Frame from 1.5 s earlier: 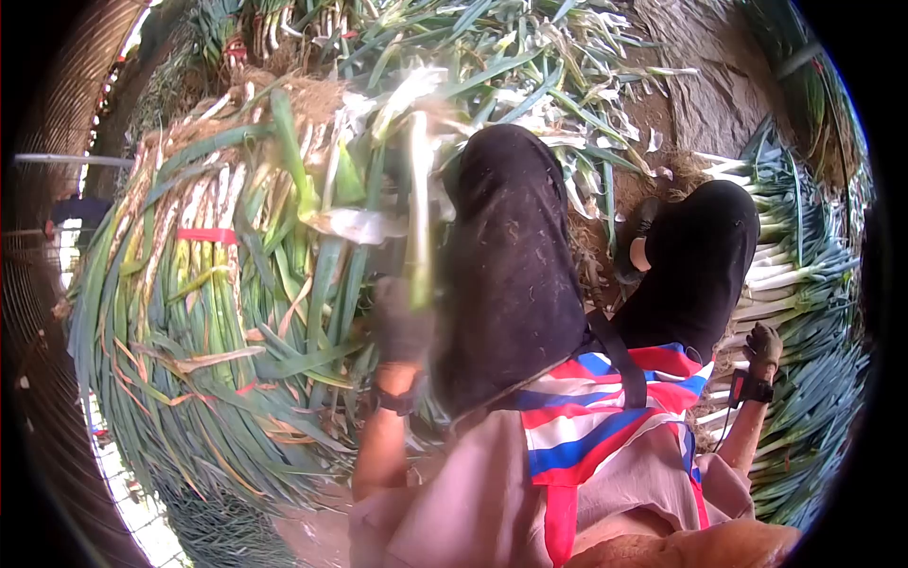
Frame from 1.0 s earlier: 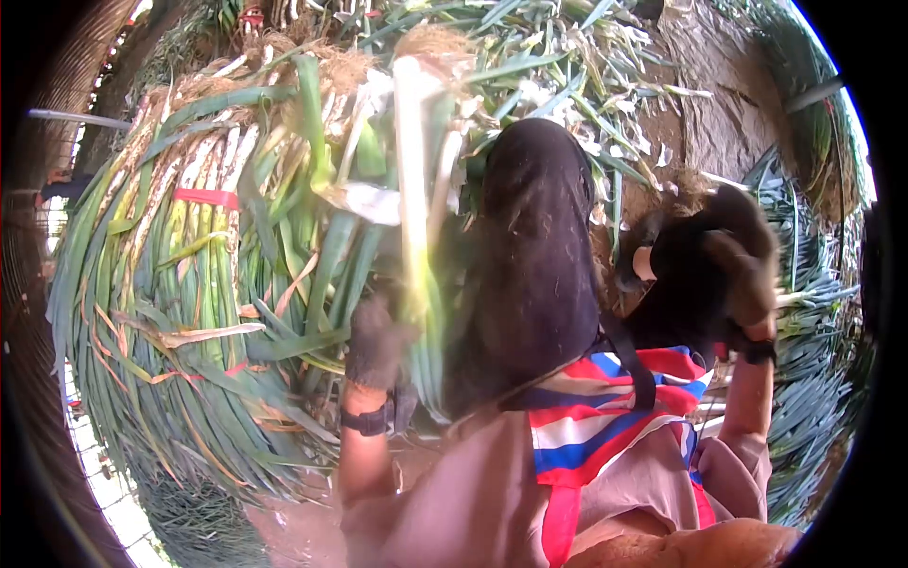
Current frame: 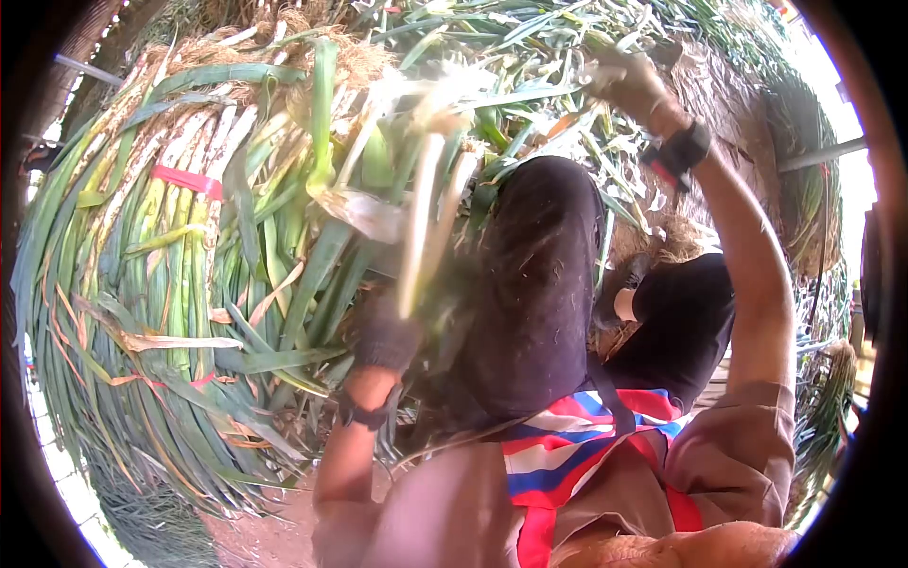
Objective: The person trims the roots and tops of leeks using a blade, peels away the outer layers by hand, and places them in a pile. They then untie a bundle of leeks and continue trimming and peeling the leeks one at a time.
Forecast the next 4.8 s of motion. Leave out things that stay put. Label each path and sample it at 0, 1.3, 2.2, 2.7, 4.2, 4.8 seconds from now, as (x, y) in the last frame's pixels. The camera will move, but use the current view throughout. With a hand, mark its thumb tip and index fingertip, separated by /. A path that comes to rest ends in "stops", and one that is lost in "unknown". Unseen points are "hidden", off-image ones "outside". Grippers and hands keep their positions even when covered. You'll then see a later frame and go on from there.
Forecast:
long peeled leek: (409, 291) (416, 340) (429, 355) (653, 299) hidden hidden
slender peeled leek: (430, 270) (385, 343) (459, 357) (670, 300) hidden hidden
handful of loose leek leaves: (340, 206) (340, 206) hidden hidden (358, 212) (344, 150)
left hand: (428, 303)/(402, 302) (407, 391)/(406, 365) (481, 412)/(463, 371) (615, 312)/(584, 272) (416, 257)/(339, 218) (385, 181)/(324, 145)
right hand: (601, 93)/(602, 63) (577, 53)/(603, 63) (664, 125)/(659, 124) (690, 339)/(702, 321) (718, 188)/(730, 160) (662, 170)/(664, 156)

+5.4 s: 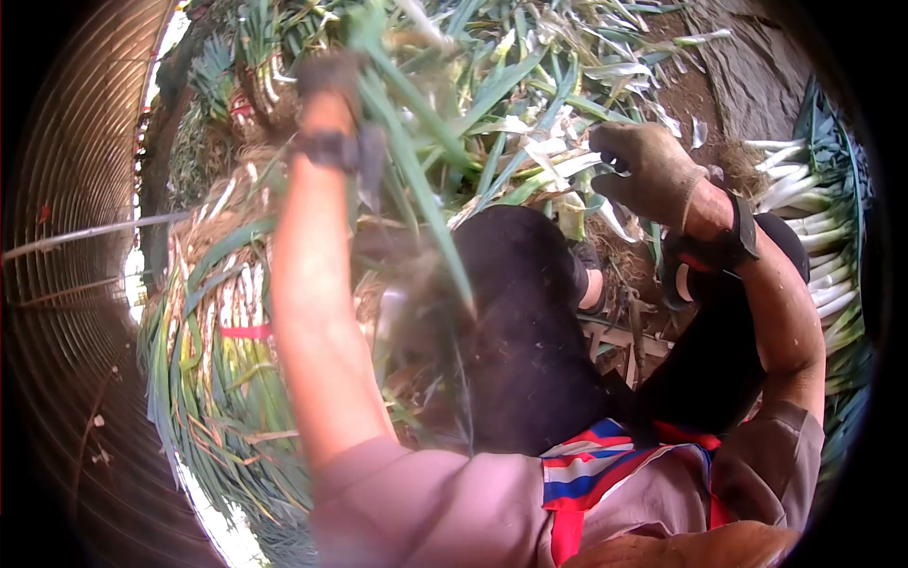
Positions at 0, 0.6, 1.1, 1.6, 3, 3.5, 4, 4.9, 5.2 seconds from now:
handful of loose leek leaves: (390, 106) (408, 180) hidden hidden hidden hidden hidden hidden hidden
metal trimming tool with hose: hidden hidden hidden hidden (595, 324) (590, 337) (620, 388) (379, 428) (405, 435)
left hand: (363, 52)/(356, 59) (398, 294)/(372, 277) (386, 416)/(357, 407) (393, 343)/(373, 333) (365, 333)/(323, 314) (411, 416)/(383, 395) (285, 383)/(283, 372) (414, 436)/(427, 436) (447, 473)/(455, 464)
right hand: (608, 177)/(601, 148) (627, 280)/(605, 246) (616, 388)/(605, 376) (618, 364)/(620, 357) (598, 337)/(598, 329) (585, 339)/(586, 334) (627, 398)/(619, 393) (444, 500)/(420, 498) (396, 478)/(408, 439)

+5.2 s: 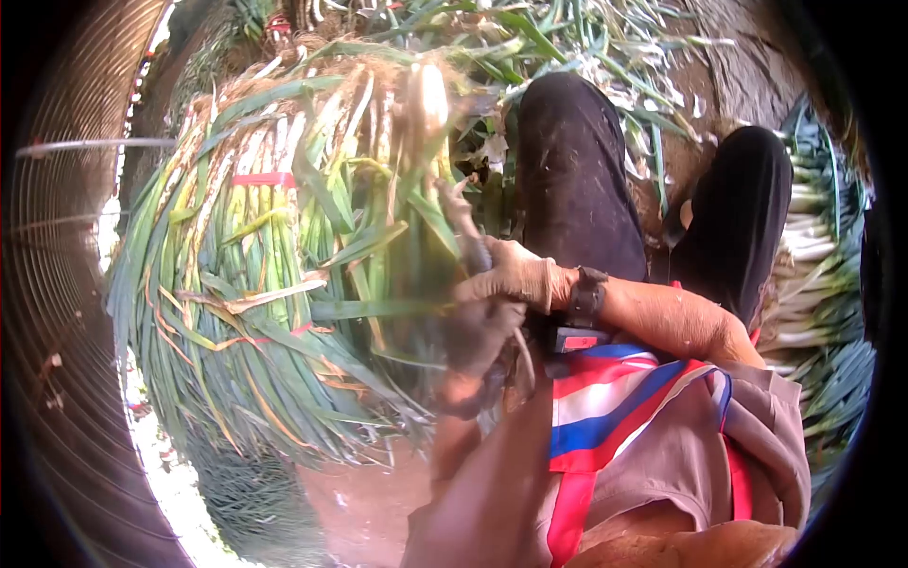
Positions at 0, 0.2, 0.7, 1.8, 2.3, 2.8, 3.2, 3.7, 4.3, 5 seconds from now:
metal trimming tool with hose: (472, 248) (499, 249) (476, 291) (485, 294) (502, 291) (508, 293) (498, 293) (491, 234) (467, 191) (492, 260)
thick white-stemmed leek: (430, 177) (430, 177) (430, 177) (440, 202) (445, 195) (452, 189) (456, 192) (460, 171) (441, 169) (411, 174)
left hand: (513, 307)/(523, 294) (521, 323)/(530, 319) (432, 280)/(416, 263) (436, 235)/(428, 227) (454, 236)/(443, 231) (463, 206)/(440, 204) (470, 226)/(452, 228) (469, 220)/(459, 214) (436, 202)/(427, 190) (389, 181)/(391, 167)
right hand: (461, 297)/(467, 265) (486, 289)/(491, 289) (476, 329)/(477, 319) (493, 346)/(489, 341) (508, 354)/(508, 347) (518, 375)/(513, 357) (499, 348)/(499, 341) (480, 288)/(487, 276) (445, 206)/(449, 208) (500, 318)/(507, 306)

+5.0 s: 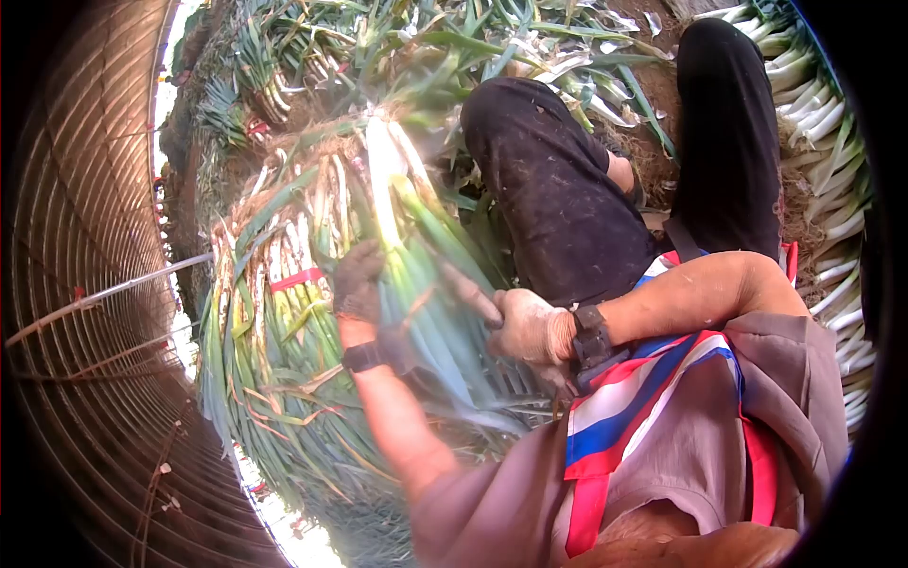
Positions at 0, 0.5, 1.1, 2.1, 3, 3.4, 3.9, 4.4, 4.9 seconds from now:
metal trimming tool with hose: (475, 298) (480, 300) (442, 241) (472, 237) (487, 284) (486, 283) (490, 272) (477, 259) (471, 263)
leek with yellowish stalk: (443, 220) (443, 220) (443, 220) (443, 220) (443, 220) (435, 234) (443, 230) (455, 242) (458, 252)
thick white-stemmed leek: (393, 244) (409, 237) (409, 231) (434, 257) (419, 240) stops
left hand: (379, 256)/(378, 242) (392, 253)/(390, 250) (428, 241)/(421, 248) (453, 275)/(439, 278) (467, 256)/(449, 257) (456, 235)/(441, 239) (469, 249)/(455, 251) (499, 276)/(479, 271) (491, 311)/(483, 302)
right hand: (496, 347)/(503, 332) (497, 355)/(507, 339) (446, 277)/(438, 240) (470, 293)/(478, 274) (493, 325)/(500, 317) (506, 332)/(510, 315) (493, 318)/(501, 309) (486, 307)/(495, 297) (479, 311)/(492, 297)

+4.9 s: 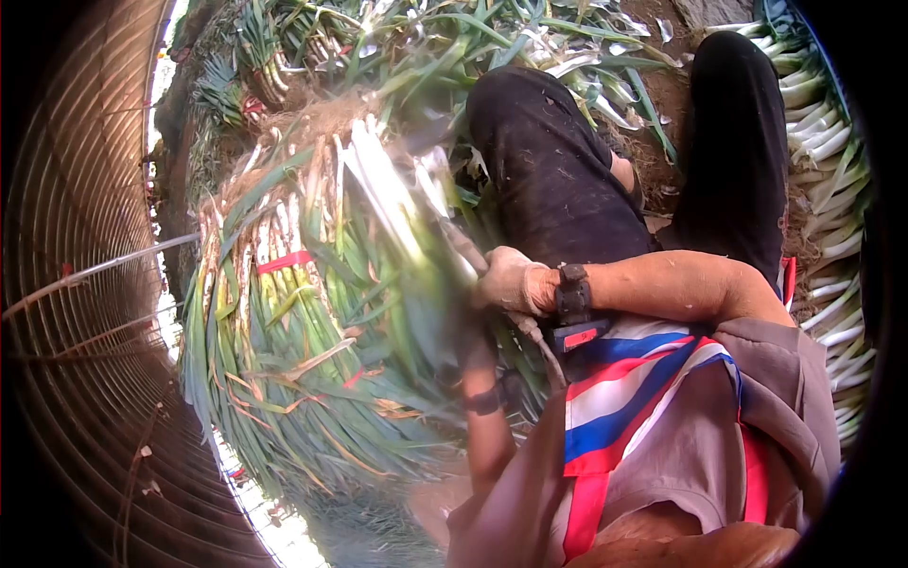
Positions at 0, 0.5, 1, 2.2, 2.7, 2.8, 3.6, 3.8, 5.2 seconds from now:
metal trimming tool with hose: (470, 253) (484, 245) (475, 265) (470, 287) (454, 264) (454, 261) (477, 270) (473, 281) (456, 249)
leek with yellowish stalk: (454, 241) (470, 203) (479, 209) stops
thick white-stemmed leek: (414, 227) (414, 227) (429, 245) (446, 220) stops
thin white-stemmed leek: (404, 246) (404, 246) (404, 246) (404, 246) (404, 246) (404, 246) (427, 218) (423, 226) (417, 223)
left hand: (486, 305)/(477, 294) (482, 230)/(457, 225) (449, 245)/(426, 244) (420, 257)/(414, 265) (389, 231)/(397, 226) (351, 194)/(364, 190) (468, 268)/(457, 269) (467, 261)/(451, 258) (425, 235)/(424, 236)
right hand: (476, 303)/(489, 290) (484, 293)/(493, 275) (491, 317)/(497, 303) (487, 340)/(499, 324) (471, 310)/(482, 303) (458, 289)/(472, 290) (482, 320)/(501, 318) (478, 332)/(494, 323) (466, 296)/(482, 289)

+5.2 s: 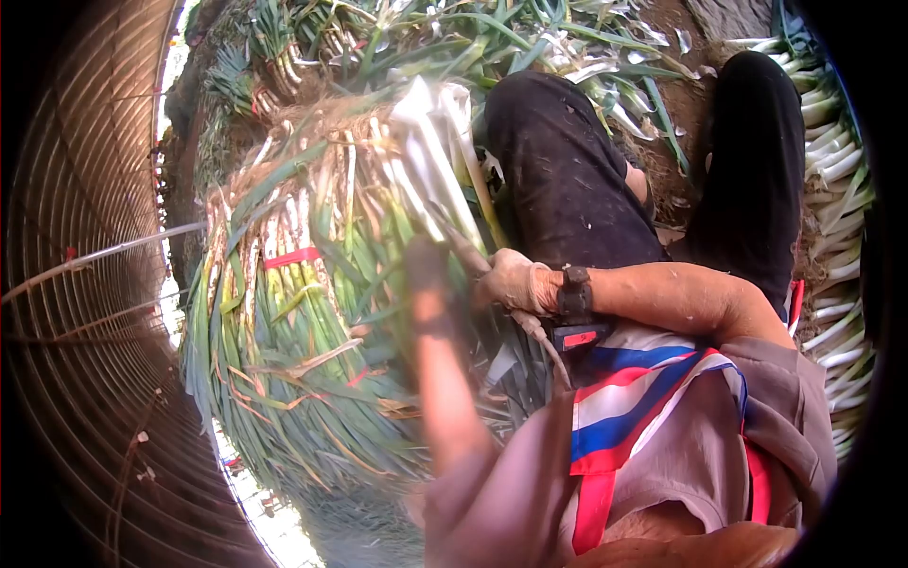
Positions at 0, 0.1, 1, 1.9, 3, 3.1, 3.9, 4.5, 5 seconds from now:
metal trimming tool with hose: (470, 256) (467, 256) (438, 244) (497, 205) (493, 240) (494, 235) (455, 268) (468, 270) (476, 265)
thick white-stemmed leek: (468, 224) (468, 224) (468, 224) (470, 214) (469, 198) (477, 211) stops
thin white-stemmed leek: (428, 224) (433, 229) (418, 257) (441, 221) (463, 197) (471, 207) stops
strip of leek skin with green leaf: hidden hidden hidden (431, 202) (340, 137) (375, 108) (396, 142) stops
unpeeled leek: hidden hidden hidden (405, 196) (405, 196) (405, 196) (405, 196) (417, 226) (437, 225)
left hand: (437, 238)/(435, 239) (439, 245)/(438, 245) (430, 290)/(427, 267) (497, 249)/(481, 233) (294, 80)/(282, 76) (316, 48)/(294, 40) (343, 228)/(345, 225) (428, 241)/(414, 245) (446, 263)/(437, 265)
right hand: (478, 304)/(494, 297) (474, 301)/(485, 289) (431, 263)/(423, 238) (494, 266)/(507, 266) (492, 285)/(507, 282) (488, 281)/(505, 280) (461, 314)/(477, 310) (473, 317)/(490, 306) (482, 310)/(497, 306)

